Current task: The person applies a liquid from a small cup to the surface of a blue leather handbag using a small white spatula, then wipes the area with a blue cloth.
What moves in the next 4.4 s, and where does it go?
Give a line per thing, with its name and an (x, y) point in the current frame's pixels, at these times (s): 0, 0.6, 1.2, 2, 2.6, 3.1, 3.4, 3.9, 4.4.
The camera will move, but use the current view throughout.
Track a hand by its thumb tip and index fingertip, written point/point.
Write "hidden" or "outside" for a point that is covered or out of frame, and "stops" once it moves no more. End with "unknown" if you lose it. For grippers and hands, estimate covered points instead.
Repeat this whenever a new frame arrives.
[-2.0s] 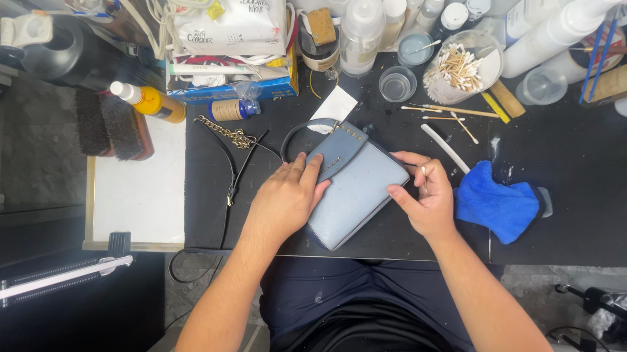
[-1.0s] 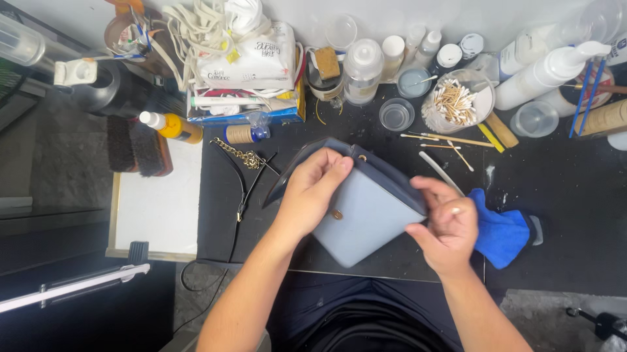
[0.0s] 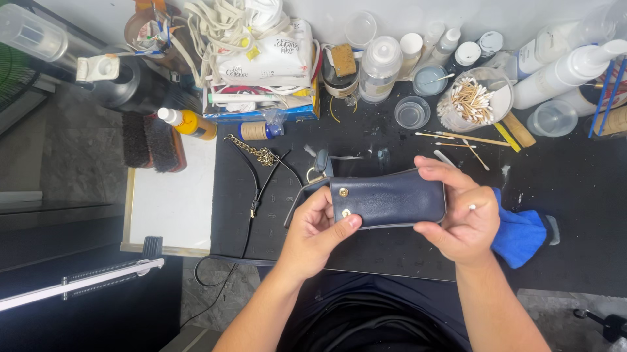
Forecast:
blue leather handbag: (382, 200) (374, 193) (371, 194) (371, 192) (374, 189) (376, 185) (370, 191) (360, 191) (355, 189)
cotton swab: (472, 207) (454, 188) (446, 181) (440, 184) (442, 193) (432, 180) (426, 192) (402, 213) (389, 213)
left hand: (356, 220)/(357, 202) (354, 228)/(356, 194) (348, 233)/(357, 204) (353, 220)/(356, 195) (359, 215)/(346, 171) (350, 195)/(342, 177) (353, 195)/(346, 185) stops
right hand: (416, 227)/(457, 210) (412, 204)/(443, 193) (400, 210)/(439, 187) (397, 196)/(440, 190) (399, 198)/(441, 198) (391, 196)/(434, 188) (384, 191)/(429, 197) (359, 203)/(402, 204) (351, 200)/(392, 206)

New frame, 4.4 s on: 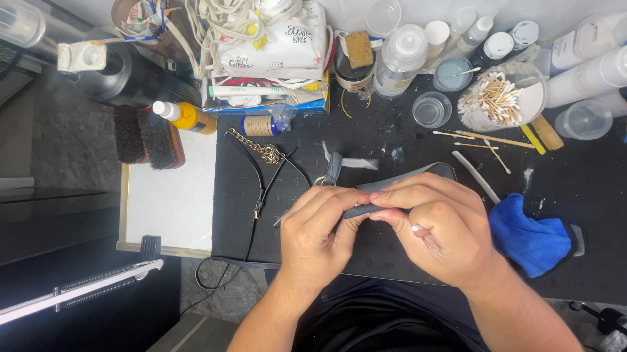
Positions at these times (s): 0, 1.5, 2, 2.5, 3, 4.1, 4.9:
blue leather handbag: (377, 198) (407, 197) (372, 194) (354, 211) (341, 210) (347, 189) (354, 191)
small white spatula brush: (476, 176) (476, 176) (476, 176) (476, 176) (476, 176) (476, 176) (453, 123)
cotton swab: (416, 229) (495, 208) (477, 196) (443, 194) (542, 162) (524, 148) (524, 148)
left hand: (372, 207)/(367, 194) (390, 214)/(382, 191) (346, 240)/(320, 219) (304, 240)/(327, 209) (323, 227)/(332, 208) (341, 216)/(341, 189) (348, 217)/(344, 190)
right hand: (372, 211)/(421, 222) (422, 215)/(475, 211) (415, 224)/(462, 202) (396, 213)/(432, 197) (519, 165)/(527, 164) (415, 304)/(422, 308) (470, 148)/(460, 125)

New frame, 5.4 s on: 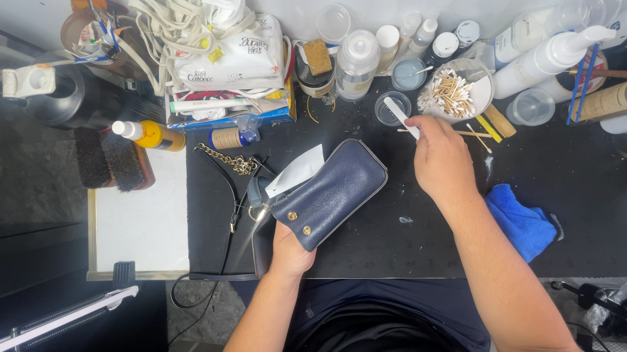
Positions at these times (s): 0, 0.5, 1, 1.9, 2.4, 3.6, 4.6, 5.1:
blue leather handbag: (325, 194) (328, 199) (321, 188) (324, 177) (334, 179) (341, 180) (303, 192) (313, 182)
small white spatula brush: (404, 119) (415, 110) (406, 131) (371, 188) (399, 170) (359, 219) (406, 125) (402, 122)
left hand: (319, 218)/(316, 193) (297, 254)/(311, 197) (328, 231)/(325, 196) (347, 229)/(336, 187) (277, 231)/(339, 203) (283, 249)/(345, 195) (256, 268)/(279, 195) (300, 221)/(312, 196)
right hand: (421, 134)/(410, 122) (421, 131)/(426, 116) (410, 144)/(413, 128) (387, 200)/(391, 180) (418, 173)/(417, 155) (378, 219)/(374, 214) (413, 135)/(417, 121) (410, 134)/(412, 121)

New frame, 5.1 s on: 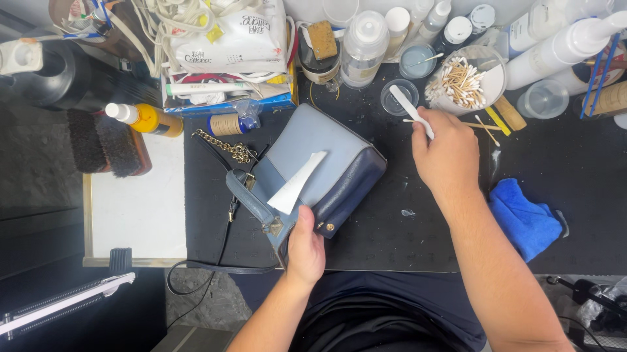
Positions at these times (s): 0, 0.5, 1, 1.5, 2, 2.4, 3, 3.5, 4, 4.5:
blue leather handbag: (315, 171) (320, 165) (323, 162) (326, 159) (328, 160) (323, 160) (328, 156) (327, 153) (316, 152) (318, 152)
small white spatula brush: (411, 110) (414, 145) (380, 201) (396, 188) (359, 223) (350, 227) (355, 205) (360, 207) (413, 104) (413, 106)
left hand: (301, 211)/(314, 186) (329, 196)/(328, 170) (286, 201)/(332, 179) (332, 213)/(344, 181) (287, 200)/(332, 171) (277, 199)/(322, 164) (267, 184)/(323, 155) (276, 171)/(319, 151) (317, 201)/(314, 156) (308, 207)/(309, 154)
right hand: (418, 124)/(421, 110) (417, 153)/(421, 135) (394, 216)/(395, 203) (412, 206)/(414, 192) (376, 237)/(375, 222) (370, 239)/(369, 225) (369, 216)/(372, 204) (373, 214)/(380, 208) (417, 117)/(419, 104) (421, 119)/(422, 107)

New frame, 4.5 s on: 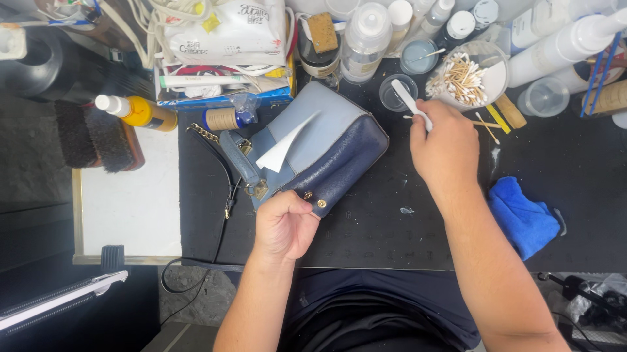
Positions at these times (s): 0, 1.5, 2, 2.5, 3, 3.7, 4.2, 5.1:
small white spatula brush: (411, 104) (395, 144) (362, 168) (395, 156) (373, 173) (370, 175) (349, 188) (362, 173)
left hand: (306, 206)/(307, 151) (293, 181)/(308, 142) (272, 165)/(311, 140) (260, 170)/(305, 137) (261, 169)/(306, 136) (264, 178)/(304, 138) (247, 170)/(309, 136) (270, 173)/(315, 145)
right hand: (418, 116)/(420, 105) (398, 156)/(400, 143) (381, 187)/(382, 178) (400, 168)/(403, 159) (379, 188)/(383, 184) (376, 194)/(377, 187) (367, 194)/(370, 190) (368, 192)/(369, 178)

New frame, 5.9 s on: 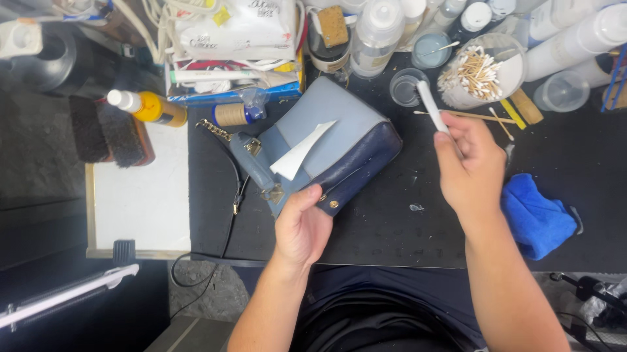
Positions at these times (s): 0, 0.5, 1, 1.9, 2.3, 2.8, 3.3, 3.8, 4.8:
blue leather handbag: (326, 147) (331, 166) (340, 172) (346, 133) (344, 131) (344, 127) (343, 127) (341, 125) (351, 143)
small white spatula brush: (434, 112) (425, 98) (423, 99) (420, 140) (422, 147) (377, 174) (357, 197) (359, 201) (423, 134)
left hand: (313, 188)/(317, 147) (288, 211)/(318, 183) (265, 221)/(321, 180) (248, 165)/(323, 125) (237, 160)/(324, 124) (233, 156)/(324, 120) (229, 159)/(322, 122) (221, 158)/(317, 117) (241, 190)/(326, 135)
right hand: (439, 134)/(443, 117) (430, 115)/(434, 100) (428, 114)/(432, 99) (426, 155)/(435, 134) (420, 165)/(428, 151) (387, 187)/(393, 178) (370, 209)/(372, 193) (369, 211)/(371, 198) (444, 143)/(438, 129)

